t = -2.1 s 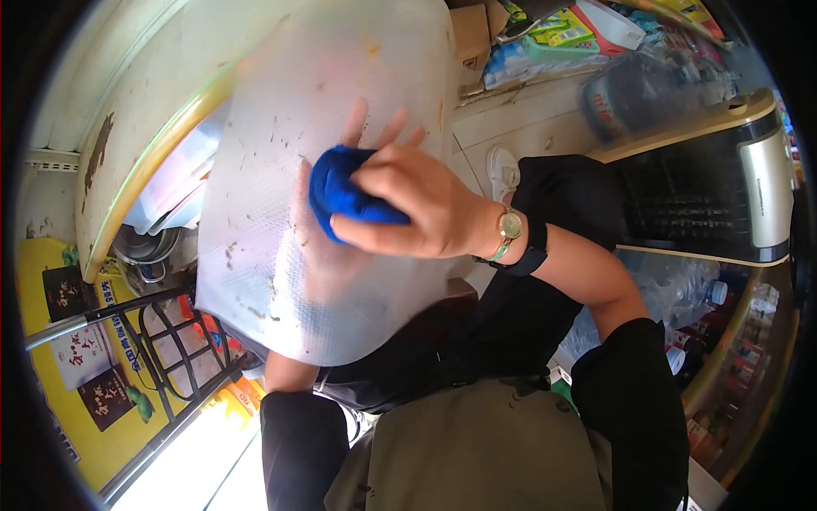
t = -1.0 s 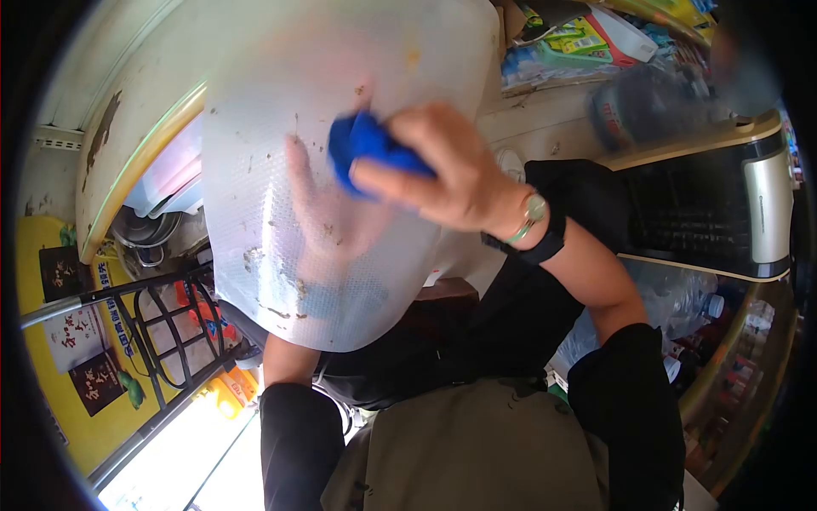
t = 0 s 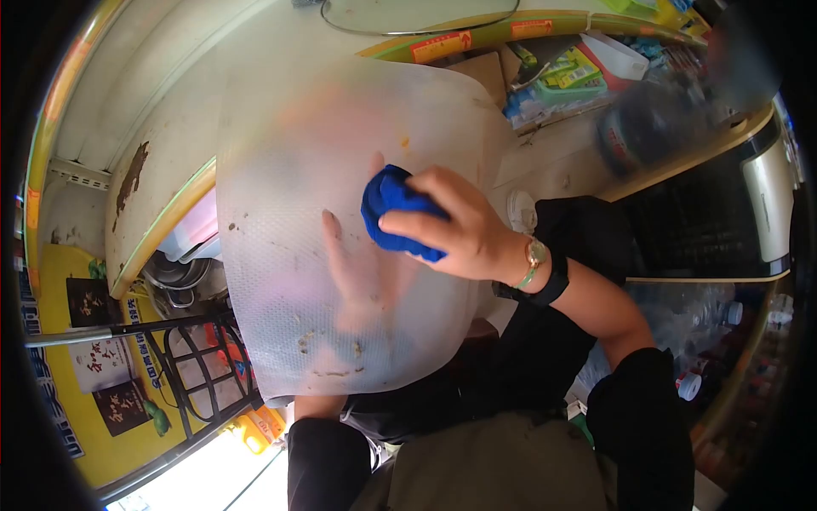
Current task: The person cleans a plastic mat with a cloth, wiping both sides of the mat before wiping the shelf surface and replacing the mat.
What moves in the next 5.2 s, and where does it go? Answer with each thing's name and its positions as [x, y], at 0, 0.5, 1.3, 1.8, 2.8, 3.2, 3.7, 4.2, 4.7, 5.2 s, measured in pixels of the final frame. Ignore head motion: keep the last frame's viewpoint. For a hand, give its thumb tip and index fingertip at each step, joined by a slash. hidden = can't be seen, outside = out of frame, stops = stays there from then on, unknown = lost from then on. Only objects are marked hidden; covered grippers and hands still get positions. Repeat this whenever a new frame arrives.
translucent plastic mat: [351, 224] [366, 228] [346, 255] [341, 247] [337, 245] [331, 251] [343, 251] [349, 256] [338, 251] [338, 254]
blue cloth: [393, 211] [489, 146] [370, 228] [367, 209] [401, 169] [375, 198] [366, 219] [367, 226] [360, 216] [399, 157]
left hand: [306, 212]/[377, 155] [310, 208]/[387, 156] [358, 226]/[374, 202] [319, 209]/[368, 169] [286, 216]/[360, 157] [296, 222]/[364, 171] [294, 210]/[372, 156] [300, 204]/[361, 164] [282, 204]/[360, 161] [304, 206]/[351, 163]
right hand: [403, 234]/[389, 218] [496, 125]/[481, 89] [392, 280]/[363, 260] [383, 246]/[363, 239] [397, 221]/[399, 194] [387, 227]/[373, 215] [387, 252]/[378, 248] [386, 268]/[375, 263] [378, 237]/[360, 240] [397, 196]/[393, 171]

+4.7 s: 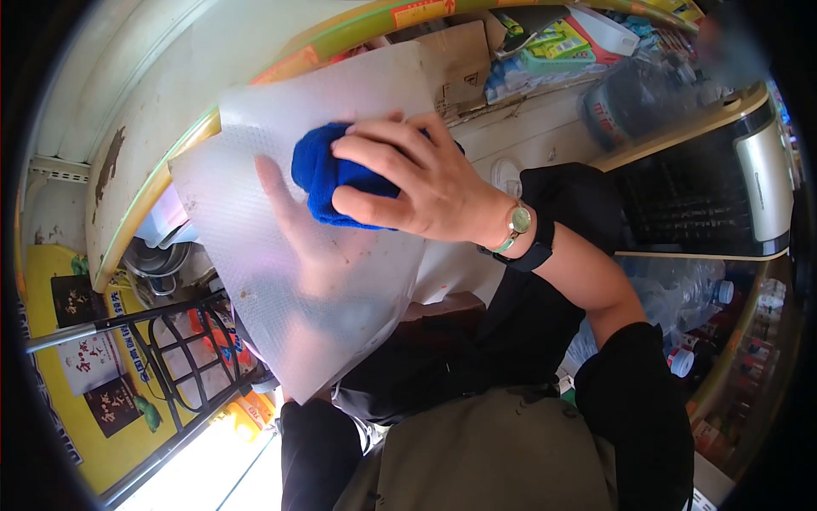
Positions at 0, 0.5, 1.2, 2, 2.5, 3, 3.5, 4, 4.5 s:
translucent plastic mat: [313, 217] [314, 221] [338, 249] [342, 241] [351, 202] [362, 215] [384, 211] [369, 196] [371, 194]
blue cloth: [334, 175] [376, 109] [344, 142] [336, 133] [340, 69] [355, 105] [357, 110] [376, 88] [373, 94]
left hand: [254, 170]/[336, 119] [277, 171]/[327, 125] [282, 156]/[345, 111] [268, 160]/[330, 112] [254, 116]/[337, 55] [249, 117]/[341, 69] [286, 163]/[356, 90] [278, 169]/[341, 87] [278, 173]/[348, 90]
right hand: [355, 199]/[335, 200] [375, 153]/[370, 121] [360, 173]/[334, 161] [351, 174]/[331, 162] [350, 116]/[333, 100] [371, 137]/[347, 130] [368, 156]/[352, 131] [374, 135]/[370, 98] [366, 138]/[366, 108]

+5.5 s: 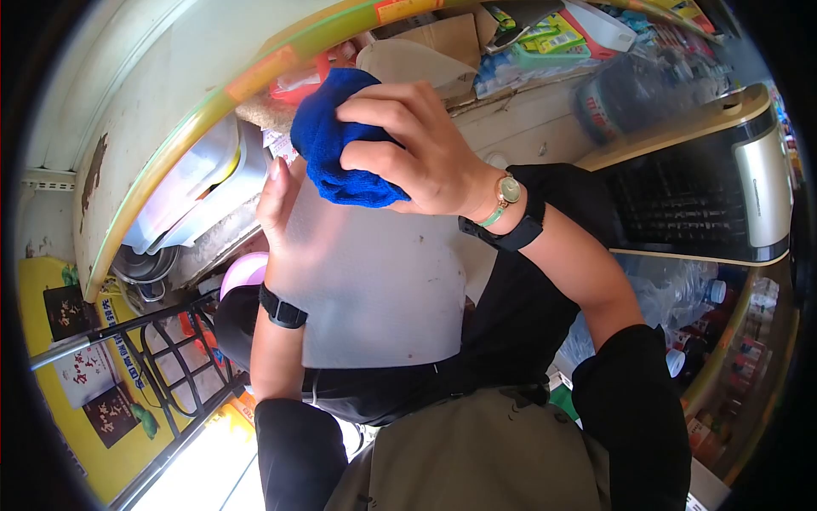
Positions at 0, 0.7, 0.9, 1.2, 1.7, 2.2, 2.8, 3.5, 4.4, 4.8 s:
translucent plastic mat: [377, 230] [386, 238] [391, 237] [402, 209] [384, 214] [365, 214] [393, 208] [360, 241] [384, 243] [385, 230]
blue cloth: [338, 138] [330, 149] [333, 148] [367, 93] [350, 111] [447, 82] [360, 100] [329, 170] [357, 146] [350, 151]
left hand: [267, 162]/[338, 126] [291, 196]/[330, 147] [291, 188]/[333, 141] [292, 211]/[354, 115] [274, 219]/[332, 112] [271, 210]/[333, 99] [270, 219]/[333, 106] [259, 210]/[313, 107] [284, 187]/[324, 123] [330, 209]/[340, 130]
right hand: [346, 190]/[340, 163] [338, 207]/[328, 195] [340, 201]/[329, 185] [361, 148]/[368, 105] [357, 159]/[351, 141] [458, 32]/[466, 12] [365, 130]/[355, 93] [346, 205]/[323, 195] [365, 172]/[360, 130] [360, 175]/[348, 141]

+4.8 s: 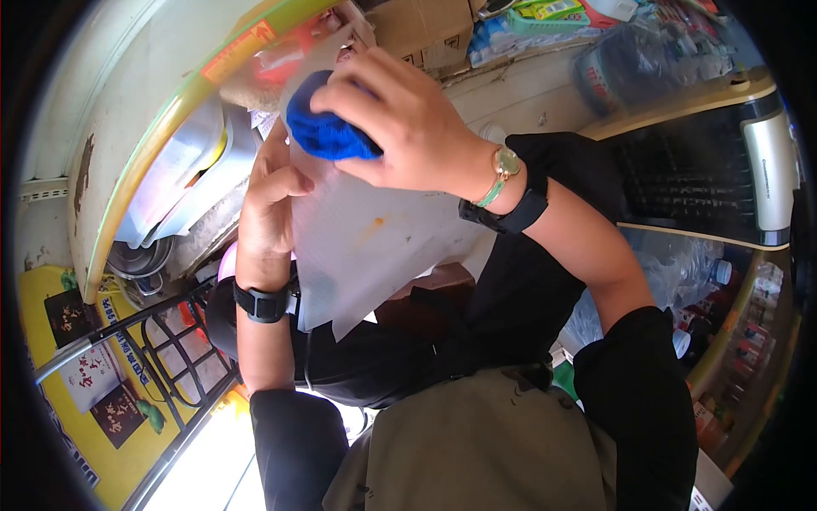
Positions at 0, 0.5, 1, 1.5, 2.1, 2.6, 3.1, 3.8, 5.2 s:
translucent plastic mat: [370, 204] [375, 213] [379, 215] [370, 219] [386, 228] [381, 226] [378, 229] [378, 208] [372, 228]
blue cloth: [325, 121] [340, 103] [331, 111] [337, 159] [326, 160] [315, 158] [313, 160] [315, 140] [331, 170]
left hand: [307, 186]/[319, 101] [320, 201]/[343, 114] [333, 211]/[346, 115] [284, 191]/[304, 105] [300, 198]/[313, 109] [290, 195]/[306, 121] [285, 191]/[297, 116] [308, 194]/[317, 115] [260, 116]/[306, 90]
right hand: [340, 146]/[321, 110] [344, 126]/[328, 83] [338, 136]/[324, 90] [362, 193]/[335, 162] [343, 193]/[314, 178] [329, 194]/[305, 183] [331, 187]/[297, 179] [334, 161]/[300, 148] [365, 208]/[333, 197]

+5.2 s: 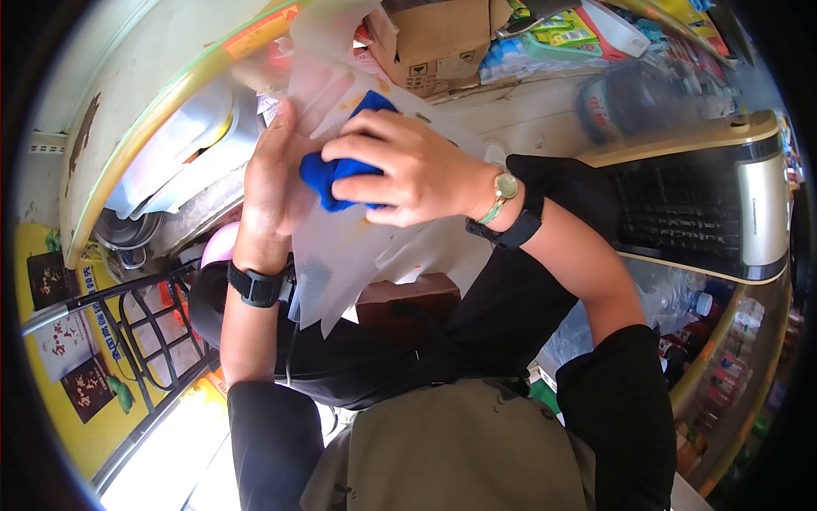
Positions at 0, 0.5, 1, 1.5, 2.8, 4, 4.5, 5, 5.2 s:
translucent plastic mat: [377, 224] [371, 210] [379, 196] [384, 199] [387, 196] [386, 205] [375, 200] [352, 188] [366, 209]
blue cloth: [345, 161] [332, 142] [361, 98] [352, 86] [366, 91] [370, 70] [370, 55] [396, 80] [346, 137]
left hand: [283, 96]/[329, 80] [276, 93]/[323, 70] [305, 115]/[329, 69] [335, 169]/[350, 86] [333, 180]/[350, 83] [331, 186]/[346, 87] [320, 186]/[339, 82] [281, 181]/[282, 63] [283, 199]/[318, 84]
right hand: [371, 204]/[345, 188] [360, 165]/[336, 147] [361, 129]/[353, 95] [360, 116]/[343, 87] [372, 115]/[350, 88] [371, 97]/[350, 74] [367, 81]/[351, 55] [394, 95]/[373, 62] [372, 172]/[338, 152]

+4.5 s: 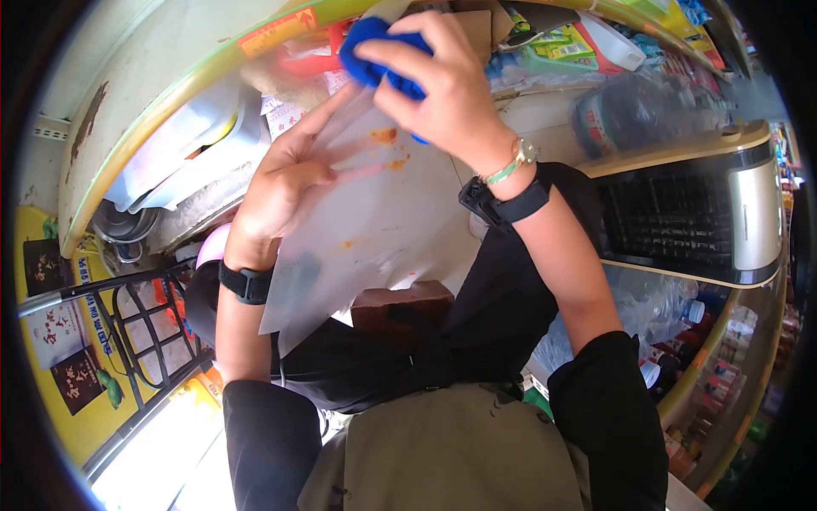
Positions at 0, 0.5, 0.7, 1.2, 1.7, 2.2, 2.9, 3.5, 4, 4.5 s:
translucent plastic mat: [380, 198] [360, 185] [373, 206] [387, 212] [390, 212] [399, 189] [389, 192] [388, 187] [376, 187] [368, 187]
blue cloth: [383, 60] [408, 85] [357, 135] [362, 144] [349, 139] [387, 83] [381, 93] [406, 86] [399, 105] [411, 113]
left hand: [329, 182]/[351, 84] [293, 173]/[299, 62] [295, 190]/[331, 85] [317, 204]/[346, 86] [325, 197]/[337, 80] [338, 198]/[350, 82] [342, 200]/[354, 96] [324, 183]/[340, 75] [299, 196]/[320, 76] [313, 128]/[350, 104]
right hand: [379, 85]/[366, 59] [405, 98]/[388, 66] [379, 171]/[350, 149] [377, 184]/[357, 161] [369, 165]/[342, 147] [389, 110]/[378, 80] [383, 121]/[369, 93] [401, 98]/[396, 70] [397, 117]/[383, 87] [402, 97]/[404, 65]

